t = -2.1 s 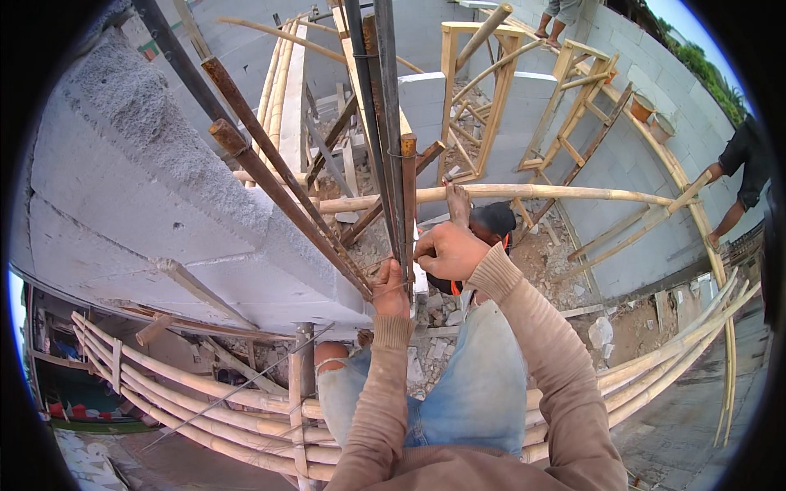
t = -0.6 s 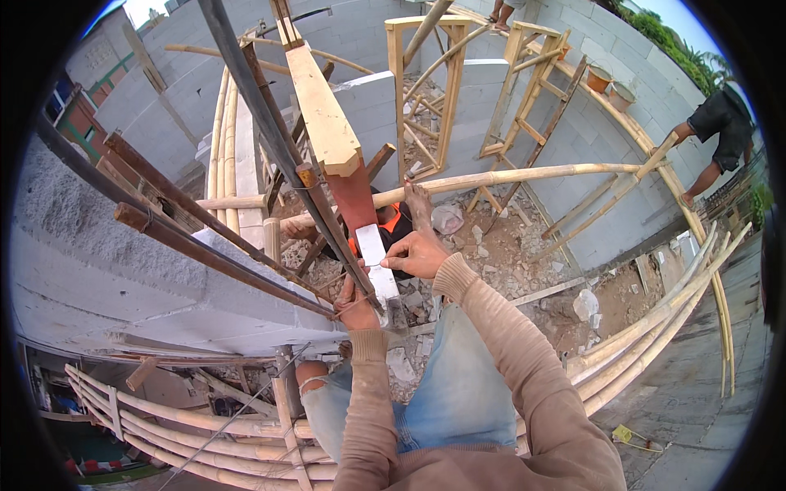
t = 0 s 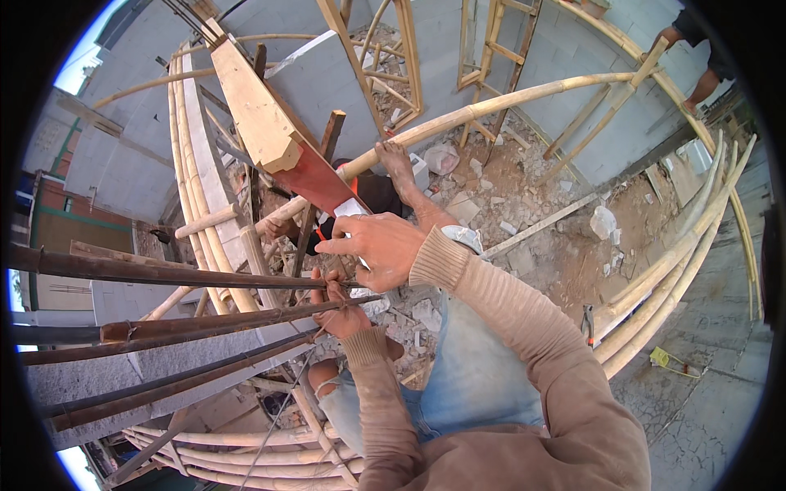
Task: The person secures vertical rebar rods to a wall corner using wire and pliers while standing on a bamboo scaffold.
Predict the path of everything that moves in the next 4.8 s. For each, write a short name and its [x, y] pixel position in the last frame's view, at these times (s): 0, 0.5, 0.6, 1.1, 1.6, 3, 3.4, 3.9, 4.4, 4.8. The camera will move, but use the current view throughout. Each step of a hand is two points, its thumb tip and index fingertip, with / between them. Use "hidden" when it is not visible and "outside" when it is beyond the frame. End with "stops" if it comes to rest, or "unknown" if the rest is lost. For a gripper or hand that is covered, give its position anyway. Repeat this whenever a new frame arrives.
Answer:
thin tie wire: [334, 295] [328, 289] [330, 292] [329, 290] [329, 307] [338, 309] [325, 305] [339, 267] [334, 289] [330, 285]
left hand: [329, 282]/[321, 271] [321, 297]/[317, 277] [314, 302]/[313, 279] [321, 298]/[321, 281] [330, 290]/[330, 279] [316, 282]/[328, 265] [296, 290]/[309, 272] [304, 293]/[312, 271] [313, 292]/[319, 274] [311, 296]/[315, 275]
right hand: [354, 267]/[336, 253] [355, 289]/[340, 279] [353, 289]/[338, 278] [358, 287]/[345, 276] [342, 291]/[340, 294] [291, 213]/[283, 138] [290, 287]/[279, 291] [334, 257]/[329, 269] [353, 279]/[330, 269] [330, 269]/[335, 269]

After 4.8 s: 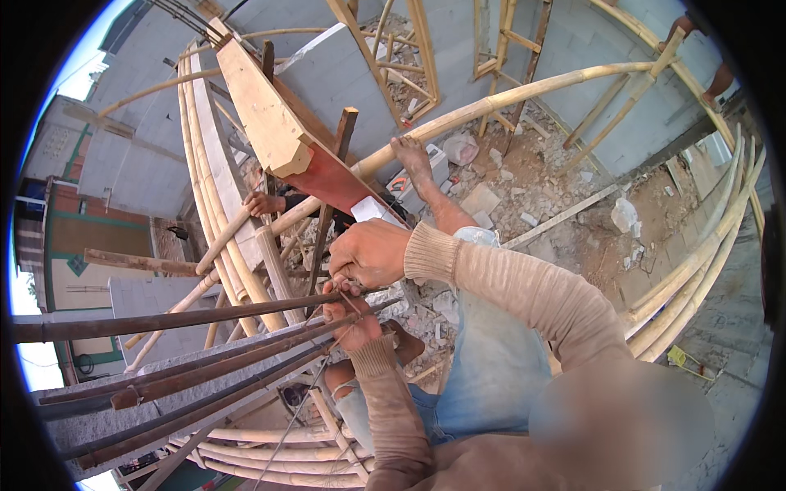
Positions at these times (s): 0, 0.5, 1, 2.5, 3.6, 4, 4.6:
pliers with black and orange handles: [608, 338] [606, 344] [605, 349] [647, 253] [448, 253] [390, 230] [407, 229]
right hand: [345, 279]/[350, 278] [358, 253]/[337, 235] [574, 397]/[606, 381] [600, 289]/[600, 275] [511, 264]/[487, 243] [443, 216]/[414, 201] [436, 208]/[414, 181]

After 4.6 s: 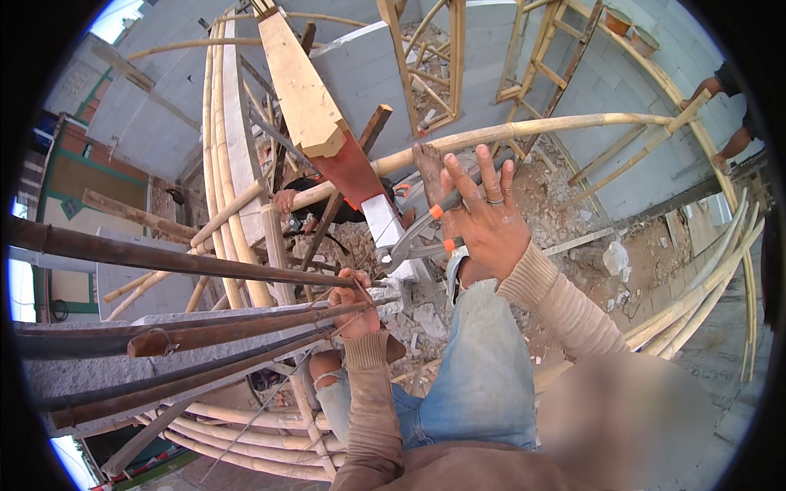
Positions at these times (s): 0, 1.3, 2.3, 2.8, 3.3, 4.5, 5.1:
pliers with black and orange handles: [432, 230] [388, 230] [399, 247] [395, 246] [388, 274] stops
thin tie wire: [366, 277] [359, 281] [360, 277] [357, 278] [352, 286] stops
right hand: [458, 216]/[444, 187] [413, 207]/[417, 201] [447, 253]/[422, 215] [425, 252]/[448, 230] [407, 282]/[407, 254] [401, 284]/[418, 275] [429, 278]/[431, 269]

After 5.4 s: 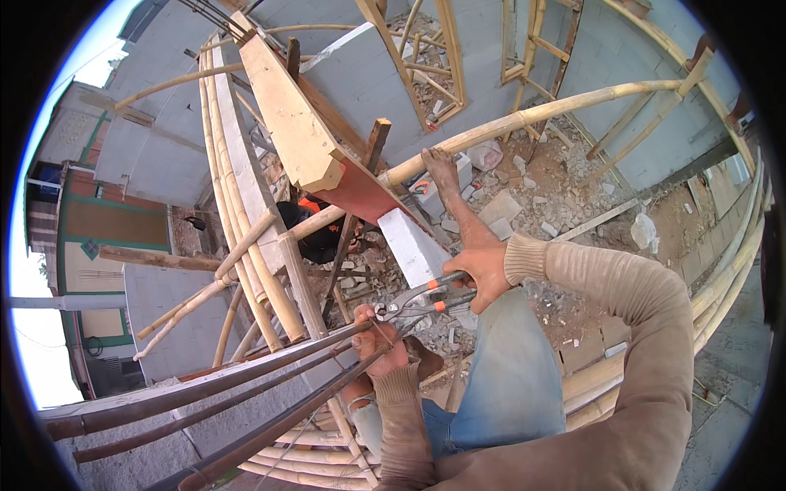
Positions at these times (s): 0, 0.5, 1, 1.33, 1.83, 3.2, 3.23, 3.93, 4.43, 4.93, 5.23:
pliers with black and orange handles: [425, 298] [416, 291] [413, 306] [419, 298] [416, 293] [433, 288] [437, 291] [629, 360] [607, 383] hidden hidden
thin tie wire: [377, 319] [376, 321] [375, 325] [375, 322] [374, 318] [396, 305] [399, 305] [507, 365] [501, 368] [497, 391] [516, 388]
left hand: [363, 337]/[363, 315] [364, 337]/[361, 316] [364, 341]/[362, 321] [359, 340]/[364, 318] [360, 334]/[364, 306] [421, 301]/[425, 290] [424, 304]/[428, 293] [480, 358]/[481, 353] [503, 380]/[502, 374] [490, 398]/[489, 386] [431, 331]/[414, 317]
right hand: [479, 300]/[467, 281] [452, 300]/[463, 278] [434, 324]/[446, 307] [457, 296]/[433, 267] [456, 292]/[441, 257] [467, 290]/[472, 275] [469, 297]/[475, 283] [617, 378]/[630, 371] [589, 389]/[620, 378] [515, 391]/[513, 381] [550, 369]/[543, 369]

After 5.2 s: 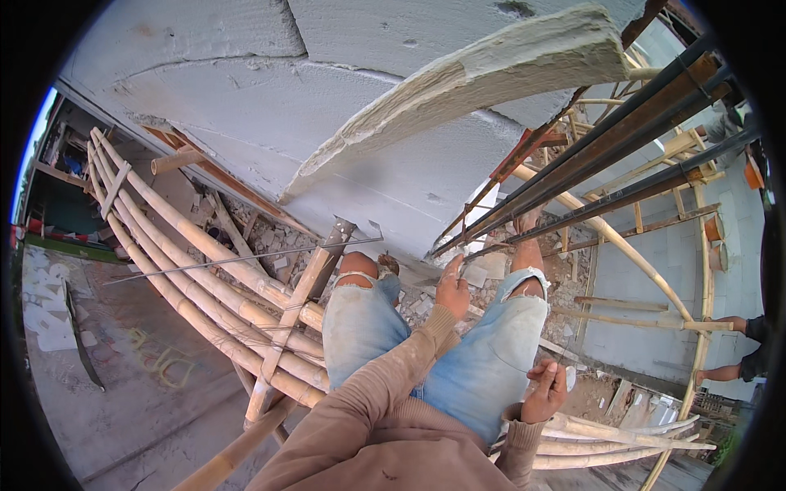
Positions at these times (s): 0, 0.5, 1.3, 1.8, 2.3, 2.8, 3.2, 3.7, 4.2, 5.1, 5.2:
thin tie wire: [512, 366] [509, 367] [532, 360] [574, 297] [591, 194] [587, 170] [560, 152] [564, 149] [582, 178] [583, 169] [582, 168]
left hand: [465, 277]/[460, 256] [471, 250]/[465, 239] [516, 276]/[514, 246] [543, 168]/[547, 158] [535, 157]/[548, 158] [549, 173]/[557, 149] [531, 151]/[537, 136] [539, 144]/[551, 142] [562, 165]/[569, 152] [569, 170]/[565, 160] [567, 169]/[565, 161]
right hand: [555, 364]/[541, 365] [545, 365]/[535, 365] [583, 326]/[573, 315] [593, 309]/[583, 295] [621, 225]/[613, 210] [588, 171]/[575, 161] [574, 163]/[564, 154] [576, 161]/[570, 156] [590, 173]/[583, 166] [586, 185]/[588, 177] [584, 183]/[586, 173]

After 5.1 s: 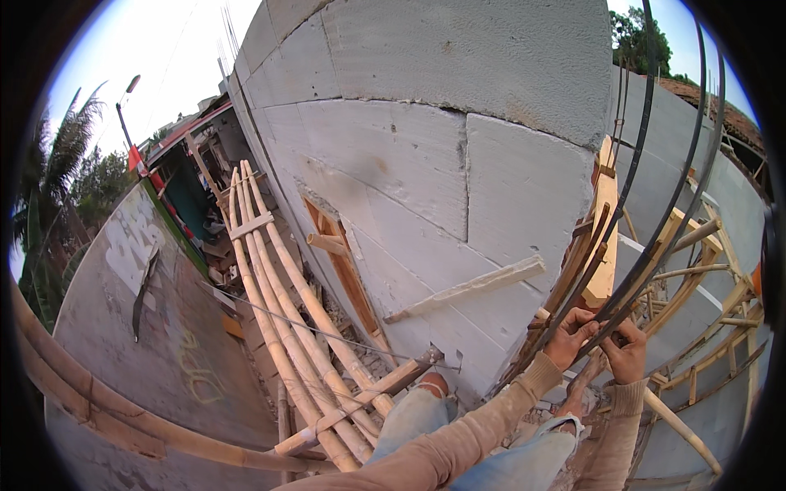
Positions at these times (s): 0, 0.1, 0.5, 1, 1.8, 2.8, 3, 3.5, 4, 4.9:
pliers with black and orange handles: hidden hidden hidden hidden outside outside [658, 454] [644, 422] [643, 373] [614, 339]
thin tie wire: [602, 324] [601, 323] [600, 322] [577, 313] [567, 326] hidden hidden hidden hidden [576, 314]
left hand: [593, 326]/[593, 319] [591, 326]/[592, 320] [594, 325]/[599, 315] [568, 316]/[574, 312] [568, 314]/[574, 312] [575, 306]/[580, 303] [575, 307]/[580, 303] [569, 311]/[574, 305] [573, 312]/[578, 308] [566, 313]/[571, 314]
right hand: [601, 334]/[603, 328] [599, 333]/[601, 326] [607, 333]/[605, 317] [588, 333]/[593, 322] outside outside [617, 470]/[645, 447] [603, 448]/[622, 418] [631, 412]/[655, 377] [636, 360]/[641, 349]

